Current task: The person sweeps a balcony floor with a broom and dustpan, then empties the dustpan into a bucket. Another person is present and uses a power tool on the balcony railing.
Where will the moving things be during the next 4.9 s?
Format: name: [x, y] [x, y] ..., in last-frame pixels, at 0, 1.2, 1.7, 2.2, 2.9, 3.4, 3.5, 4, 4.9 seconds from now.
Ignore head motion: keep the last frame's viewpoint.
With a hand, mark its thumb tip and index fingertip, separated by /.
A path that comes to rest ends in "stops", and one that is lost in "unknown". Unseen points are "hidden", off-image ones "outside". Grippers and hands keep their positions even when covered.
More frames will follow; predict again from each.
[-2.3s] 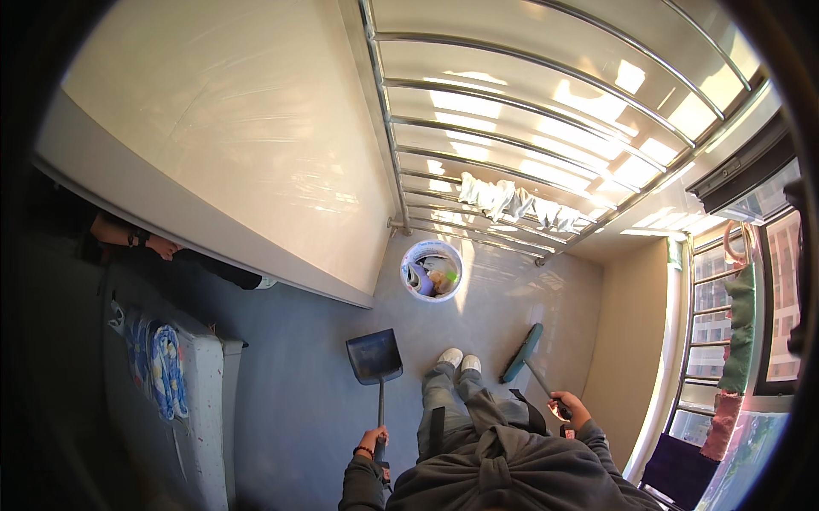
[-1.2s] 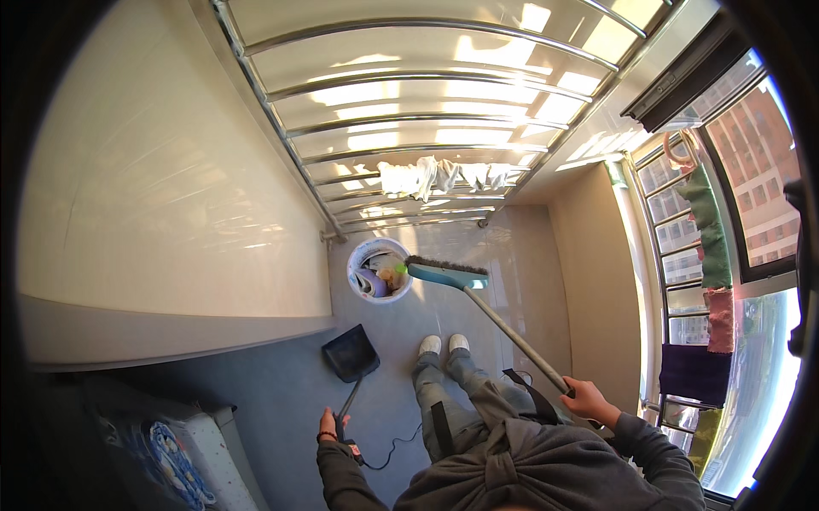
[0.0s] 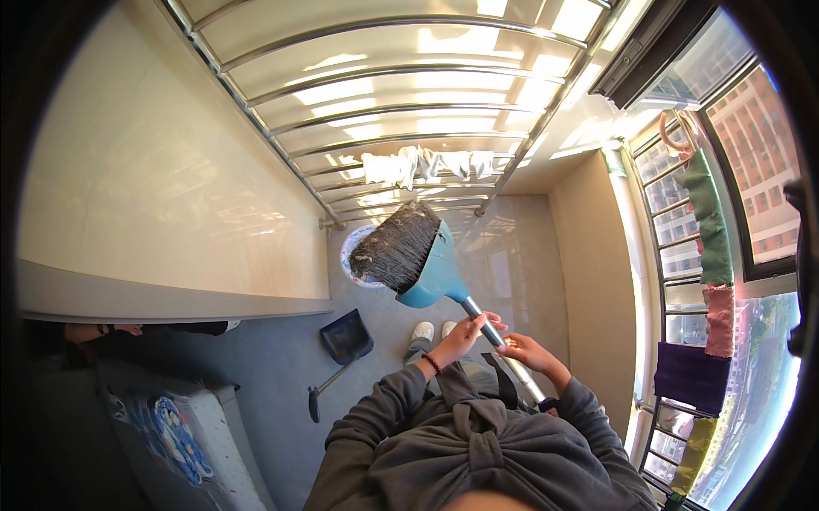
teal broom with metal handle: [438, 275] [502, 271] [493, 278] [488, 286] [495, 281] [499, 279] [501, 281] [510, 280] [508, 265]
left hand: [482, 315]/[495, 319] [420, 273]/[403, 248] [428, 261]/[421, 256] [396, 261]/[393, 262] [358, 293]/[353, 288] [421, 294]/[411, 287] [421, 291]/[413, 291] [394, 284]/[389, 286] [266, 262]/[265, 267]
right hand: [502, 354]/[503, 346] [523, 336]/[539, 344] [522, 341]/[537, 346] [522, 344]/[538, 349] [524, 343]/[541, 350] [531, 341]/[547, 347] [534, 341]/[549, 346] [540, 338]/[555, 344] [527, 326]/[538, 335]

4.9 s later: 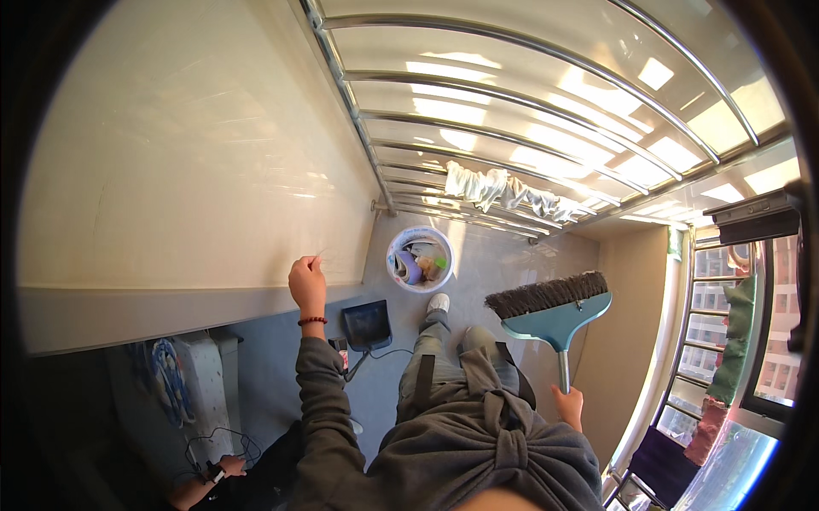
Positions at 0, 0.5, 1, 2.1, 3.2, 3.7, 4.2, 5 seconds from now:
teal broom with metal handle: [557, 323] [576, 340] [594, 367] [554, 330] [561, 327] [565, 333] [563, 331] [562, 324]
left hand: [319, 259]/[317, 263] [349, 260]/[347, 265] [372, 265]/[370, 269] [419, 264]/[411, 263] [490, 264]/[491, 259] [508, 261]/[514, 263] [508, 279]/[508, 282] [451, 246]/[449, 250]
right hand: [554, 387]/[560, 396] [563, 396]/[567, 408] [573, 410]/[574, 423] [547, 391]/[552, 403] [555, 390]/[558, 401] [561, 390]/[564, 402] [562, 387]/[566, 400] [567, 383]/[571, 394]

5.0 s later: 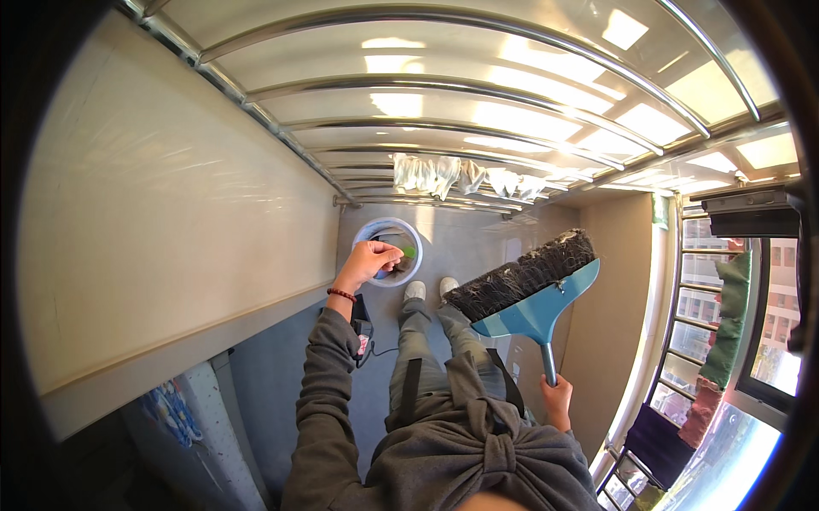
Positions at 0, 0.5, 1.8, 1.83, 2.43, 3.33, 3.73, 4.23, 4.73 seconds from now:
teal broom with metal handle: [536, 314] [542, 313] [545, 338] [544, 337] [541, 319] [533, 299] [524, 302] [516, 306] [512, 305]
left hand: [399, 252]/[400, 255] [382, 245]/[387, 248] [382, 273]/[372, 262] [381, 275]/[371, 262] [412, 269]/[415, 255] [498, 295]/[501, 239] [516, 269]/[516, 229] [512, 251]/[517, 230] [507, 245]/[510, 237]
right hand: [544, 377]/[550, 387] [547, 378]/[550, 387] [547, 398]/[552, 407] [546, 397]/[551, 406] [544, 377]/[551, 381] [540, 362]/[549, 364] [536, 364]/[545, 364] stops

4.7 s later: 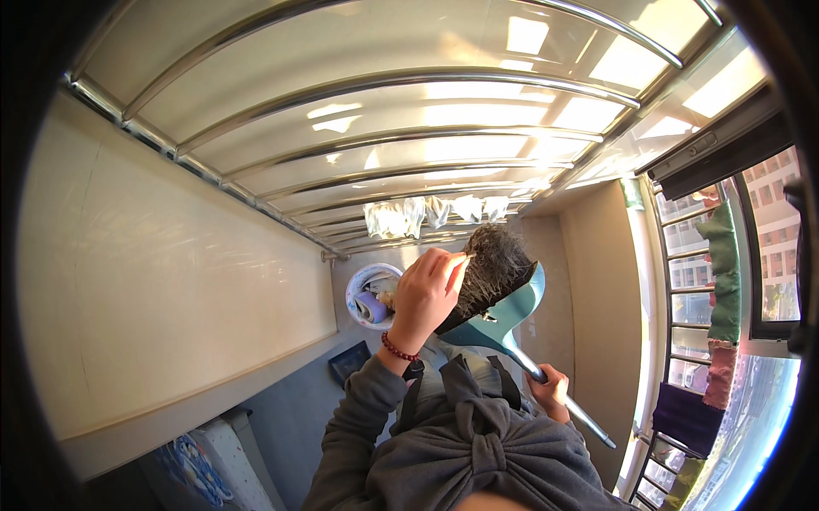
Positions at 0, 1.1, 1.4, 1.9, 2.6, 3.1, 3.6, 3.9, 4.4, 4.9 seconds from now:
teal broom with metal handle: [496, 322] [516, 307] [523, 315] [479, 305] [400, 320] [380, 332] [368, 348] [366, 343] [364, 332] [379, 329]
left hand: [460, 267]/[460, 260] [357, 287]/[356, 290] [359, 296]/[359, 296] [360, 309]/[359, 318] [341, 288]/[338, 277] [303, 307]/[299, 297] [280, 349]/[278, 343] [287, 366]/[281, 360] [257, 365]/[266, 358] [299, 329]/[298, 319]
right hand: [528, 374]/[537, 371] [536, 376]/[545, 378] [539, 382]/[548, 386] [518, 364]/[528, 360] [479, 367]/[487, 357] [471, 370]/[475, 357] [460, 369]/[460, 354] [463, 363]/[462, 346] [461, 357]/[461, 341] [473, 357]/[476, 344]

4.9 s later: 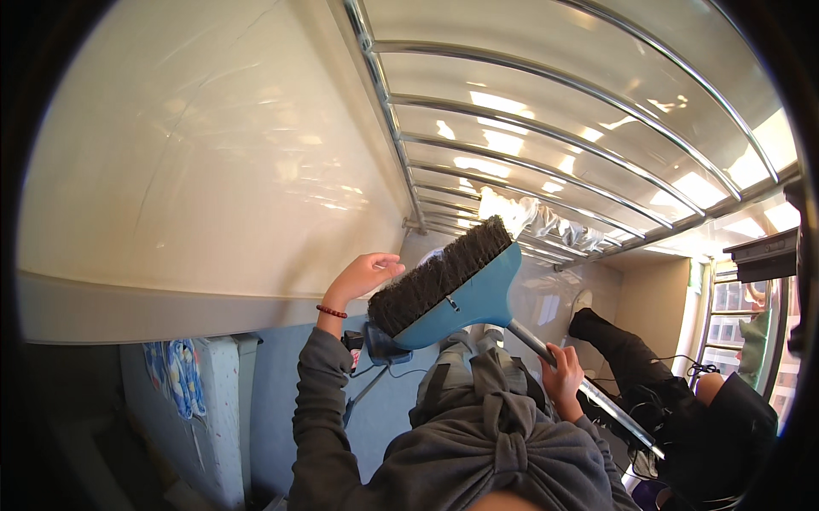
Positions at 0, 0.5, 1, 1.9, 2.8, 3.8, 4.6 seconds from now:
teal broom with metal handle: [468, 301] [479, 312] [481, 316] [482, 316] [478, 324] [486, 331] [527, 338]
left hand: [399, 270]/[397, 261] [418, 273]/[417, 274] [391, 241]/[388, 243] [365, 195]/[363, 199] [437, 252]/[434, 254] [390, 234]/[386, 236] [410, 242]/[406, 244]
right hand: [542, 358]/[551, 346] [549, 368]/[558, 356] [549, 372]/[558, 360] [549, 378]/[558, 365] [544, 379]/[553, 365] [543, 383]/[550, 369] [550, 398]/[559, 399]

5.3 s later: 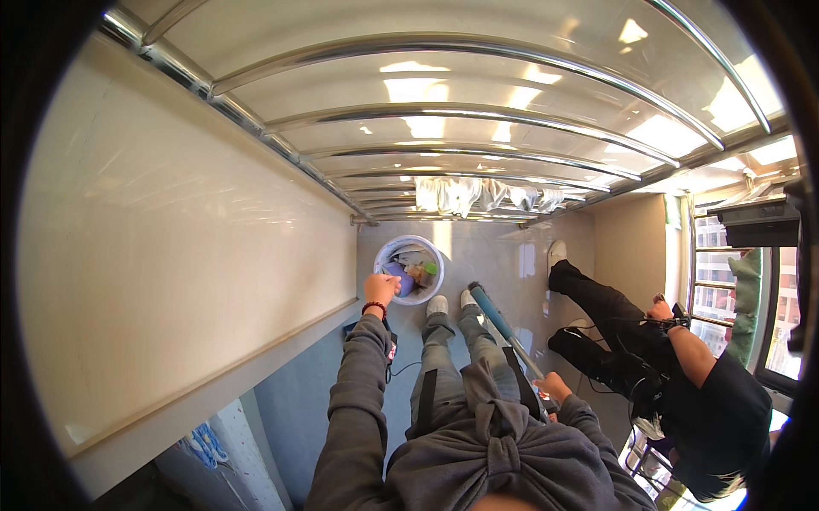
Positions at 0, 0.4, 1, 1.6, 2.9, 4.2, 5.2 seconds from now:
teal broom with metal handle: [496, 319] [522, 310] [516, 312] [503, 322] [462, 476] outside outside
left hand: [398, 277]/[398, 283] [401, 280]/[395, 275] [390, 303]/[389, 306] [377, 350]/[373, 346] [457, 385]/[447, 382] [497, 469]/[491, 465] outside/[464, 510]
right hand: [535, 382]/[543, 388] [535, 383]/[539, 392] [531, 381]/[531, 387] [510, 383]/[513, 392] [423, 479]/[419, 479] outside outside

